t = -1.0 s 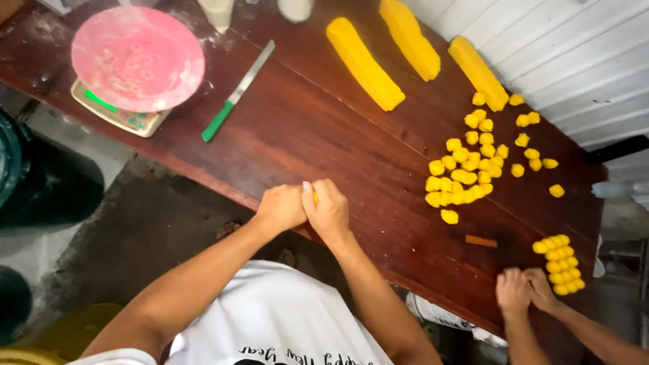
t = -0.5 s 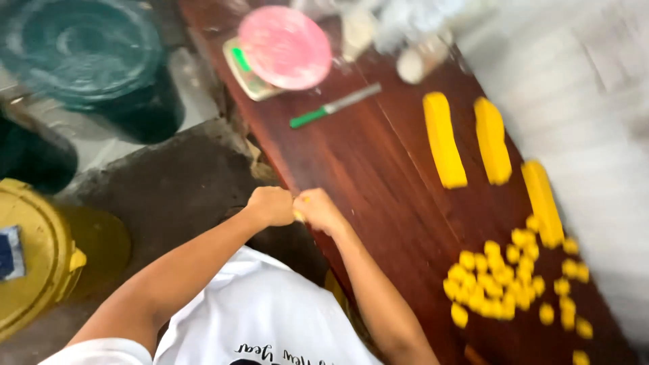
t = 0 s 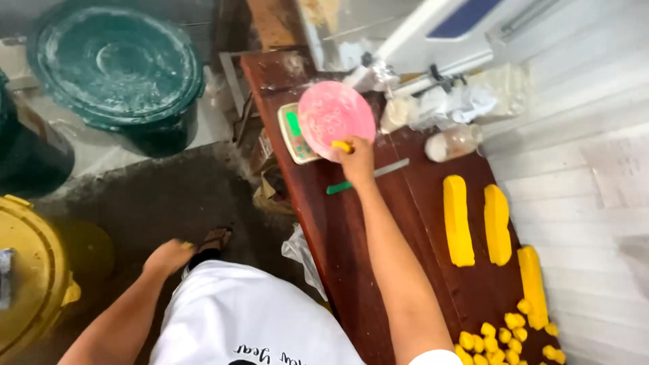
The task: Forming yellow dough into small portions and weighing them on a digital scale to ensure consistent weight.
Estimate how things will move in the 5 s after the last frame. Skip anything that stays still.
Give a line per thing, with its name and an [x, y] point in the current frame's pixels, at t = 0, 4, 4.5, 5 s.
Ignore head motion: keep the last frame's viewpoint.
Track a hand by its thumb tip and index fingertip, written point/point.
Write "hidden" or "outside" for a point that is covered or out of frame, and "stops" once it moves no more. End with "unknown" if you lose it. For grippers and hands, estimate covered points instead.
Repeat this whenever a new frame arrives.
small yellow dough piece: [342, 147] hidden hidden [282, 273]

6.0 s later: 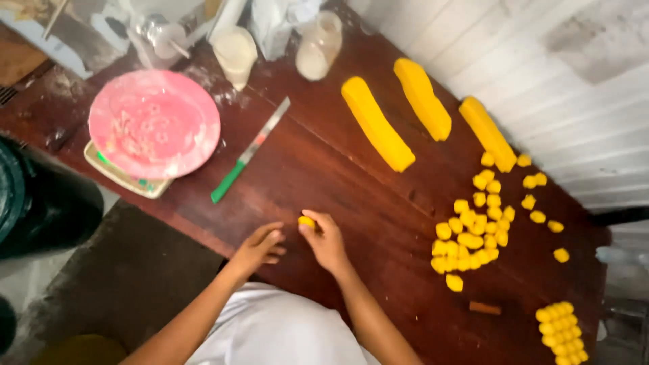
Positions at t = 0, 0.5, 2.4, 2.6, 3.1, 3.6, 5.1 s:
long yellow dough log: [377, 125] [372, 110] hidden [284, 232] [284, 236] [285, 241] [344, 231]
small yellow dough piece: [306, 222] [344, 91] hidden [258, 183] stops
left hand: [277, 235]/[281, 226] [353, 101]/[348, 88] [287, 189]/[286, 175] [308, 222]/[310, 213] unknown
right hand: [301, 230]/[305, 213] [382, 159]/[404, 148] unknown

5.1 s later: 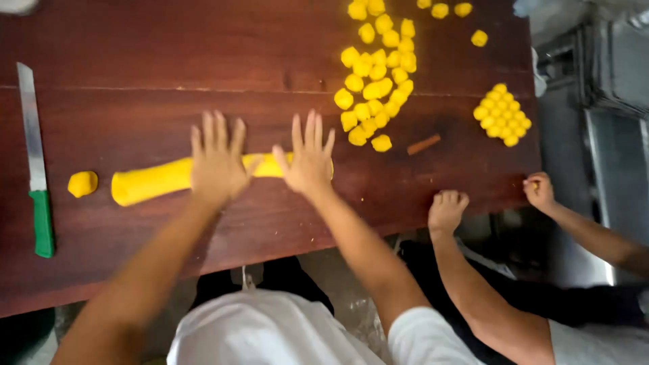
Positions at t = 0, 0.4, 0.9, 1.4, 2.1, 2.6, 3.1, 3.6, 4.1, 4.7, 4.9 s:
long yellow dough log: [223, 172] [259, 198] [251, 168] [222, 215] [215, 228] [278, 216] [289, 197] [286, 217] [288, 180] [283, 220] [286, 182]
left hand: [259, 165]/[239, 125] [260, 215]/[250, 181] [297, 138]/[287, 110] [250, 246]/[241, 211] [208, 270]/[193, 234] [239, 241]/[236, 211] [244, 201]/[235, 168] [220, 274]/[215, 239] [216, 140]/[193, 104] [212, 238]/[197, 201] [195, 138]/[166, 101]
right hand: [276, 155]/[293, 121] [324, 207]/[324, 188] [292, 143]/[307, 107] [284, 240]/[289, 208] [273, 243]/[273, 211] [360, 215]/[360, 192] [234, 205]/[247, 166] [255, 252]/[254, 222] [223, 146]/[241, 115] [220, 256]/[222, 218] [224, 154]/[243, 120]

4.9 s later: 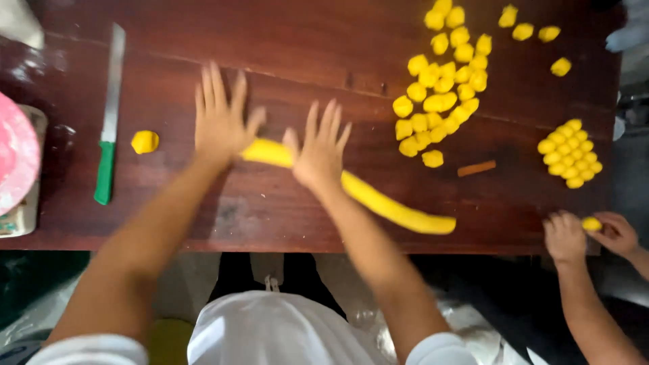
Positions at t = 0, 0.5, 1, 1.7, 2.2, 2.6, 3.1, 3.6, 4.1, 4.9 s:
long yellow dough log: [340, 179] [328, 202] [327, 157] [327, 154] [317, 201] [280, 211] [236, 213] [251, 204] [251, 186] [253, 208]
left hand: [263, 120]/[245, 80] [267, 241]/[261, 207] [315, 116]/[297, 77] [284, 121]/[264, 83] [271, 216]/[266, 183] [196, 215]/[180, 191] [370, 232]/[376, 203] [365, 244]/[372, 214] [368, 226]/[365, 185] [425, 227]/[409, 226]
right hand: [287, 141]/[311, 111] [295, 237]/[297, 206] [351, 132]/[367, 106] [391, 144]/[410, 121] [434, 231]/[444, 205] [419, 244]/[421, 221] [366, 226]/[373, 199] [391, 231]/[402, 203] [405, 231]/[414, 211] [432, 225]/[434, 219]

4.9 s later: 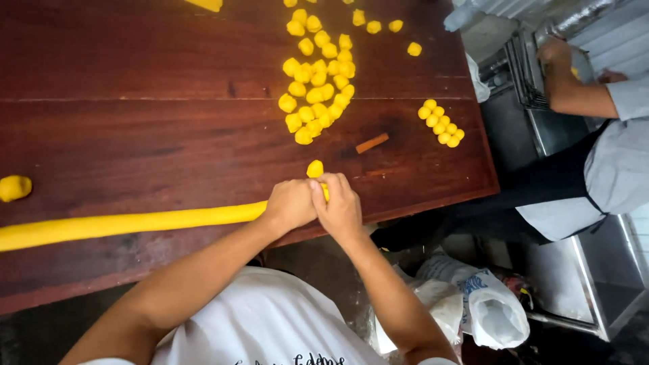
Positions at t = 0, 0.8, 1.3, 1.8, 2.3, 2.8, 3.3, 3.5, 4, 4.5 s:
long yellow dough log: [152, 220] [140, 222] [138, 222] [144, 225] [126, 224] [130, 222] [123, 231] [134, 229] stops
small yellow dough piece: [323, 191] [308, 210] [366, 113] stops
small yellow dough piece: hidden hidden [305, 188] [307, 210] [364, 80] stops
small yellow dough piece: hidden hidden hidden hidden hidden [301, 187] [287, 206] [238, 174] outside outside
left hand: [319, 194]/[311, 199] [313, 188]/[302, 172] [304, 191]/[300, 190] [304, 196]/[291, 199] [290, 210]/[288, 170] [299, 193]/[288, 198] [294, 196]/[285, 176] [224, 172]/[235, 157] outside outside
right hand: [313, 184]/[316, 179] [312, 205]/[319, 204] [300, 190]/[300, 176] [303, 209]/[300, 206] [283, 198]/[284, 189] [292, 180]/[295, 187] [282, 218]/[276, 201] [245, 184]/[242, 156] [156, 235]/[146, 208] [164, 233]/[165, 210]

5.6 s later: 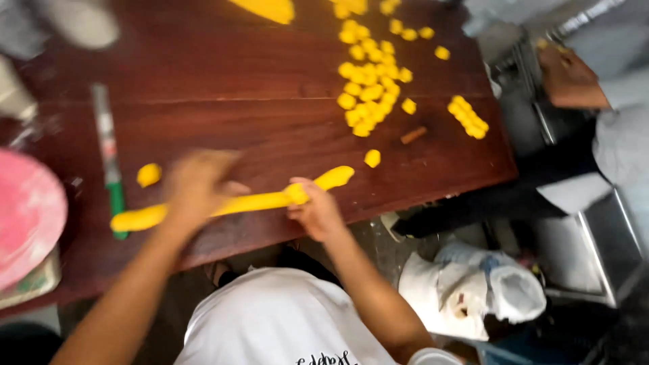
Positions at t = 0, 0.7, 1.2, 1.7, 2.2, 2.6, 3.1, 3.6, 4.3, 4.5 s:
long yellow dough log: [235, 205] [241, 206] [245, 203] [241, 210] [241, 210] [241, 210] [241, 210] [220, 207] [229, 210] [232, 211]
small yellow dough piece: [296, 194] [402, 111] stops
small yellow dough piece: hidden hidden [366, 194] [304, 176] outside outside outside outside hidden hidden
left hand: [239, 193]/[233, 158] [320, 178]/[320, 164] [346, 169]/[340, 164] [311, 178]/[304, 163] [11, 219]/outside outside outside outside [344, 191]/[341, 176] [341, 184]/[339, 175]
right hand: [307, 185]/[298, 179] [346, 179]/[345, 169] [376, 201]/[371, 196] [332, 173]/[324, 165] [306, 190]/[297, 189] [296, 195]/[288, 194] [283, 187]/[275, 186] [319, 181]/[315, 176] [348, 186]/[347, 177] [362, 192]/[356, 187]

